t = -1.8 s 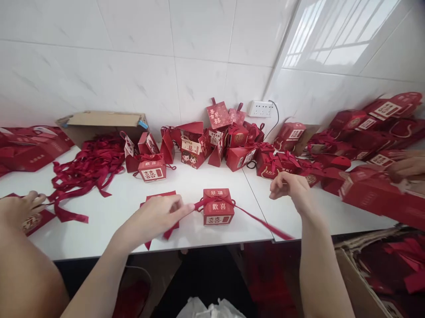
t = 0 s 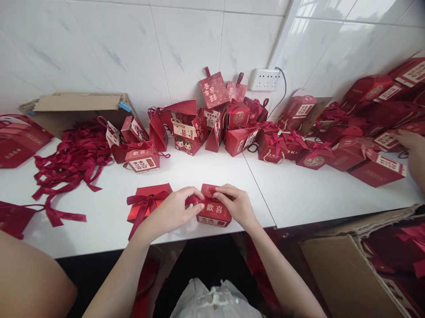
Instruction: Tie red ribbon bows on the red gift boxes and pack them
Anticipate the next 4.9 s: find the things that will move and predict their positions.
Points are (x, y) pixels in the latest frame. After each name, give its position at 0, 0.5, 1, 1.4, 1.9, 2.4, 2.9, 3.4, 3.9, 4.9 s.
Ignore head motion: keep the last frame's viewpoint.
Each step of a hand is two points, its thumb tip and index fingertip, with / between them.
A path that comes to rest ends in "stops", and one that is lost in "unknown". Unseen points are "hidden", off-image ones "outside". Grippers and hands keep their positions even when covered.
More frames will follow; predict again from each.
left hand: (201, 202)/(203, 202) (205, 193)/(211, 200) (208, 185)/(209, 190) (209, 201)/(211, 198) (212, 195)/(218, 195) (210, 192)/(215, 203) (205, 193)/(211, 202) (206, 204)/(208, 205) (208, 214)/(209, 216) (205, 202)/(205, 204)
right hand: (215, 193)/(210, 194) (216, 192)/(214, 189) (214, 196)/(219, 195) (214, 195)/(218, 195) (218, 193)/(220, 195) (222, 194)/(220, 195) (228, 197)/(223, 201) (233, 206)/(233, 211) (223, 202)/(231, 216) (225, 210)/(225, 215)

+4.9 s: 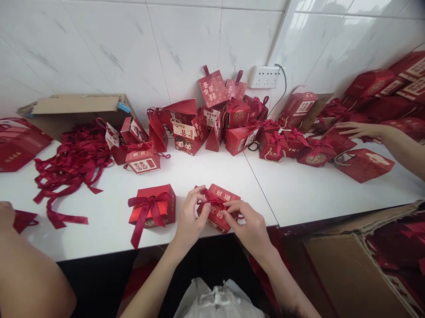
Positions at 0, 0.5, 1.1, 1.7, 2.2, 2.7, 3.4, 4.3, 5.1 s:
left hand: (206, 203)/(206, 205) (211, 206)/(207, 208) (213, 215)/(207, 217) (212, 209)/(209, 212) (209, 204)/(207, 210) (207, 204)/(205, 213) (208, 211)/(221, 207) (211, 214)/(229, 198) (209, 206)/(202, 218)
right hand: (227, 210)/(227, 215) (231, 209)/(229, 209) (251, 204)/(250, 211) (235, 207)/(242, 220) (237, 203)/(242, 216) (240, 204)/(247, 215) (220, 191)/(222, 196) (237, 210)/(245, 223) (238, 208)/(245, 220)

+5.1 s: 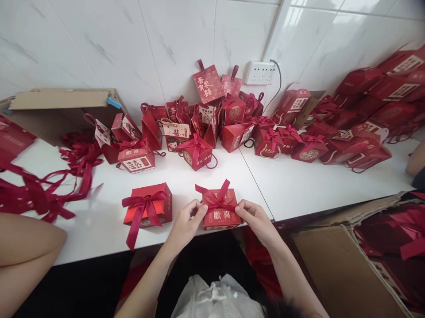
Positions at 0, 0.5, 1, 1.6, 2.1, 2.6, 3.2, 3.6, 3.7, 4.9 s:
red gift box with white double-happiness label and ribbon: (220, 209) (220, 210) (212, 205) (209, 201) (211, 199) (215, 197) (127, 199) (109, 195) stops
red gift box with round gold emblem and ribbon bow: (197, 153) (197, 153) (197, 153) (197, 153) (197, 153) (197, 153) (197, 153) (193, 155) (195, 155) (210, 198)
left hand: (206, 203)/(200, 216) (205, 205)/(197, 214) (192, 198)/(189, 195) (196, 200)/(191, 186) (199, 213)/(202, 213) (197, 261)/(200, 261) (193, 242)/(197, 238) (181, 214)/(184, 209) (180, 209)/(183, 204) (198, 187)/(202, 185)
right hand: (235, 205)/(242, 216) (238, 204)/(243, 214) (246, 205)/(235, 206) (230, 215)/(233, 190) (216, 216)/(220, 175) (219, 212)/(230, 176) (139, 217)/(147, 161) (183, 159)/(203, 135) (187, 159)/(206, 138) (220, 190)/(223, 193)

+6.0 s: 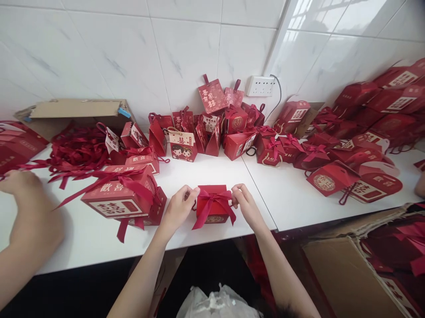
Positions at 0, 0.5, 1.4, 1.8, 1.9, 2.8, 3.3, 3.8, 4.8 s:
red gift box with round gold emblem and ribbon bow: (213, 204) (214, 205) (215, 205) (216, 203) (224, 197) (285, 201) (252, 201) (247, 196) (246, 200)
left hand: (198, 189)/(193, 199) (200, 196)/(195, 209) (198, 201)/(193, 213) (198, 214)/(193, 224) (196, 215)/(192, 224) (228, 216)/(225, 223) (228, 217)/(225, 224) (225, 216)/(223, 223) (224, 213)/(221, 220)
right hand: (231, 188)/(231, 194) (226, 192)/(233, 203) (234, 205)/(236, 186) (221, 217)/(227, 181) (228, 210)/(237, 178) (311, 211)/(296, 194) (252, 209)/(269, 193) (247, 206)/(262, 192) (248, 210)/(263, 194)

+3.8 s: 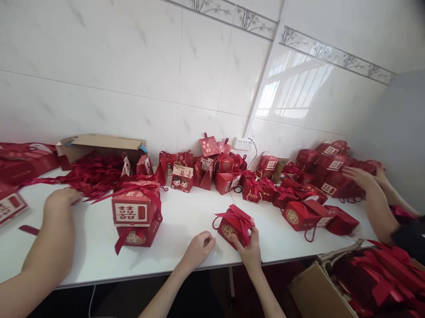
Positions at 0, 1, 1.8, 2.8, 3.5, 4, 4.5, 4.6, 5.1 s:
red gift box with round gold emblem and ribbon bow: (235, 226) (236, 229) (272, 233) (300, 225) (326, 244) (327, 248) (315, 245) (309, 244) (283, 237)
right hand: (234, 232)/(247, 220) (235, 234)/(248, 220) (292, 239)/(275, 231) (320, 232)/(307, 222) (351, 252)/(327, 239) (355, 257)/(331, 245) (345, 253)/(321, 244) (340, 252)/(318, 244) (308, 244)/(294, 238)

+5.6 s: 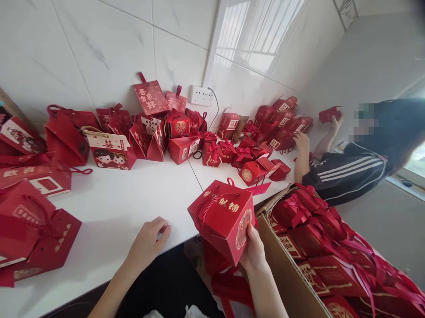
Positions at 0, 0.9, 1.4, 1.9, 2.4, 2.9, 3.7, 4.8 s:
red gift box with round gold emblem and ribbon bow: (223, 219) (222, 222) (227, 208) (246, 218) (271, 222) (293, 233) (298, 240) (334, 262)
left hand: (170, 226)/(167, 236) (169, 226)/(167, 236) (169, 226)/(167, 235) (226, 179)/(225, 174) (266, 196)/(254, 201) (299, 257)/(298, 266) (273, 205)/(264, 208) (269, 239)/(271, 228)
right hand: (245, 225)/(231, 217) (247, 225)/(232, 219) (248, 207)/(231, 204) (265, 226)/(255, 211) (265, 246)/(296, 214) (280, 251)/(324, 229) (294, 267)/(338, 242) (356, 273)/(322, 255)

